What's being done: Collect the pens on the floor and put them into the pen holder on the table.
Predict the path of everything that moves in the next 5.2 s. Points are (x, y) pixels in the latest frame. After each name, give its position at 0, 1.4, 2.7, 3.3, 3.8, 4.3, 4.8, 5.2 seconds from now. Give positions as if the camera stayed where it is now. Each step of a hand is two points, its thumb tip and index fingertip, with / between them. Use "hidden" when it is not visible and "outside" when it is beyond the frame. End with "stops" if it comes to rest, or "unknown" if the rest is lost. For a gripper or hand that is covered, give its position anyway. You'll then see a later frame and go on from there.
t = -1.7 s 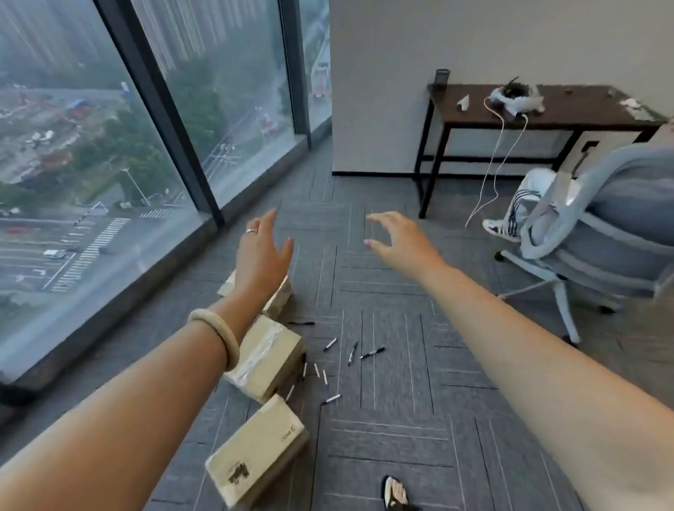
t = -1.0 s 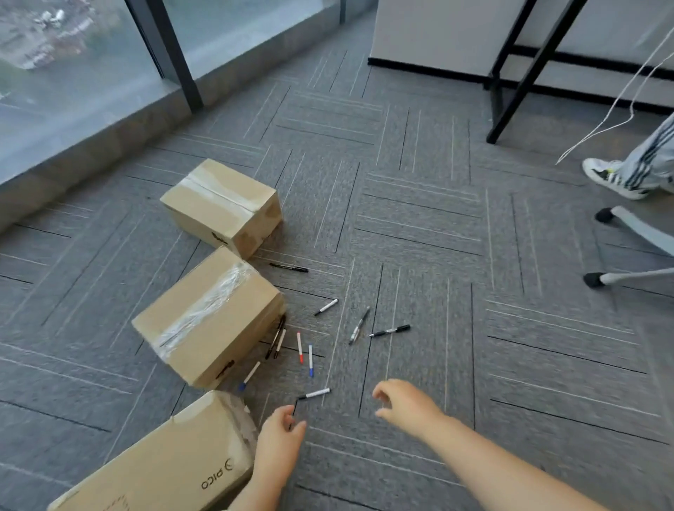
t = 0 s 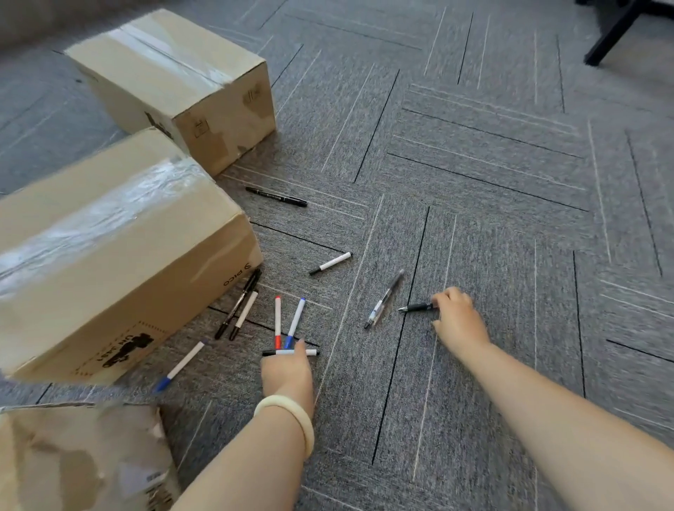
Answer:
bunch of pens and markers: (291, 353) (257, 374) (232, 361) (231, 371) (234, 371) (225, 380) (207, 357) (194, 355)
clear gel pen: (384, 299) (376, 288) hidden hidden hidden hidden hidden hidden
white marker with blue cap: (295, 322) (295, 322) (271, 329) (242, 362) hidden hidden hidden hidden
white marker with red cap: (278, 321) (278, 321) (278, 321) (280, 307) (237, 332) (220, 371) hidden hidden
white marker with black cap: (243, 315) (243, 315) (243, 315) (243, 315) (243, 315) (243, 315) (235, 324) (227, 347)
left hand: (302, 341)/(291, 361) (260, 334)/(273, 342) (236, 315)/(224, 323) (226, 334)/(229, 348) (240, 333)/(242, 340) (206, 355)/(195, 366) (219, 335)/(216, 348) (201, 338)/(213, 354)
right hand: (437, 319)/(433, 293) (374, 306)/(382, 315) (274, 327)/(277, 328) (285, 312)/(301, 305) (255, 341)/(257, 338) (257, 316)/(240, 305) (245, 329)/(246, 326) (247, 322)/(244, 314)

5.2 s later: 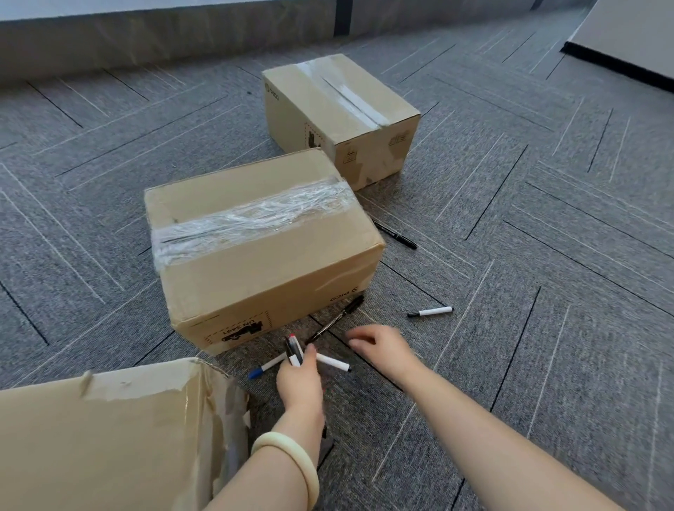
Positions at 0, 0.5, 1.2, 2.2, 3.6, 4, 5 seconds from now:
bunch of pens and markers: (299, 358) (285, 370) (277, 360) (356, 333) (396, 287) (398, 271) outside
white marker with black cap: (431, 312) (431, 312) (431, 312) (431, 312) (414, 224) (392, 233) hidden
white marker with blue cap: (268, 366) (268, 366) (289, 353) hidden hidden hidden hidden
left hand: (309, 344)/(314, 363) (294, 368)/(288, 367) (284, 354)/(273, 364) (370, 302)/(361, 311) (407, 267)/(405, 274) (408, 249)/(399, 254) outside
right hand: (348, 343)/(343, 334) (365, 331)/(361, 318) (332, 345)/(328, 334) (377, 337)/(376, 341) (417, 235)/(418, 232) (399, 242)/(401, 233) unknown

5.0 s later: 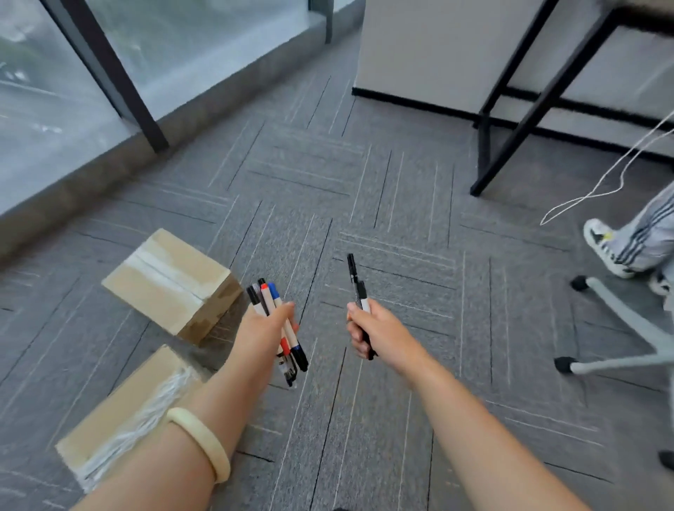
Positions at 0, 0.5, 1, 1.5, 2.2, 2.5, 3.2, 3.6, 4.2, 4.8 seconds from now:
bunch of pens and markers: (277, 329) outside outside outside outside outside outside outside stops
long black marker: (359, 300) outside outside outside outside outside outside outside hidden hidden
white marker with black cap: (364, 303) outside outside outside outside outside outside outside hidden hidden
left hand: (288, 301)/(286, 305) outside outside outside outside outside outside outside outside outside
right hand: (345, 306)/(350, 321) outside outside outside outside outside outside outside outside outside

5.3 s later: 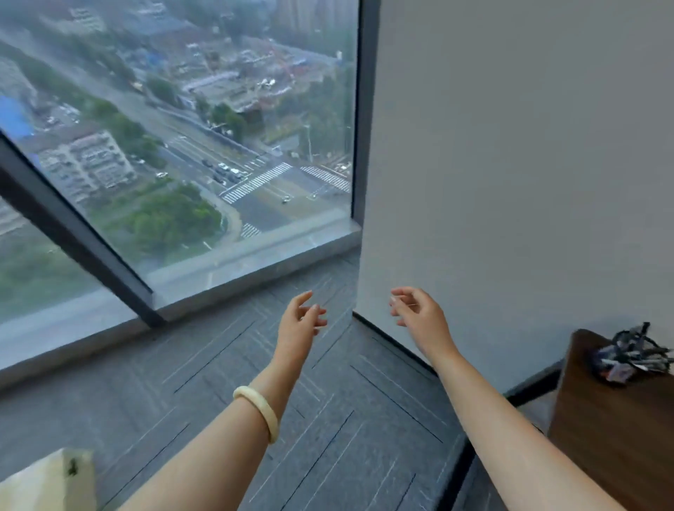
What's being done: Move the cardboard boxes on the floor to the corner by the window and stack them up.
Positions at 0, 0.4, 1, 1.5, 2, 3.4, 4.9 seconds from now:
small cardboard box with pale tape: (53, 485) (53, 485) (53, 485) (53, 485) outside (145, 311) (348, 243)
left hand: (314, 306)/(313, 292) outside outside outside outside (91, 322)/(96, 308) (325, 242)/(330, 237)
right hand: (394, 301)/(390, 297) (55, 425)/(48, 422) outside outside outside/(76, 501) (145, 332)/(165, 323) (348, 255)/(356, 256)

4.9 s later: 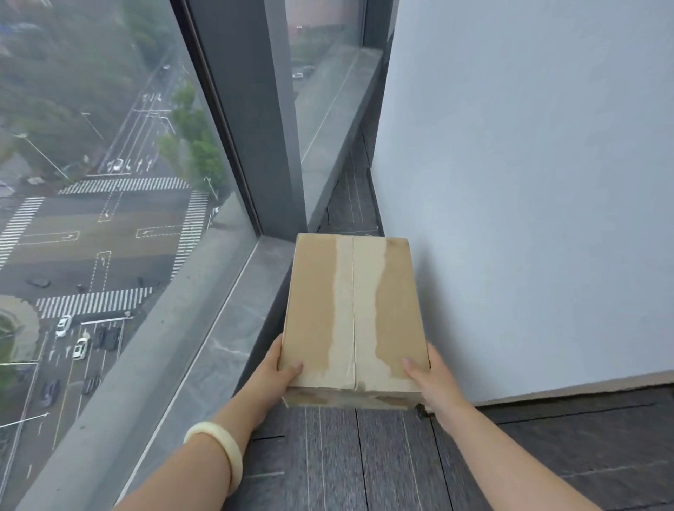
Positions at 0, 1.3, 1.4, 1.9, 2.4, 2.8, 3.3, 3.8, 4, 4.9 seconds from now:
small cardboard box with pale tape: (354, 318) (349, 298) (354, 311) stops
left hand: (300, 363)/(294, 334) (309, 318)/(292, 295) (302, 319)/(286, 298) (142, 374)/(178, 340) unknown
right hand: (402, 357)/(407, 338) (391, 316)/(403, 298) (390, 317)/(400, 299) (372, 293)/(351, 284) unknown

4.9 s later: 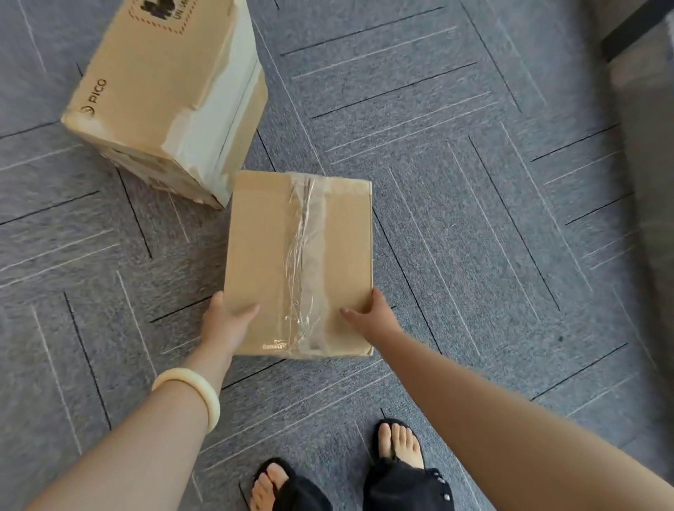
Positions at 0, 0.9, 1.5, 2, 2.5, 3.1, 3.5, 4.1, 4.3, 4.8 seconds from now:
cardboard box with wrinkled clear tape: (299, 263) hidden hidden hidden hidden hidden hidden outside outside outside

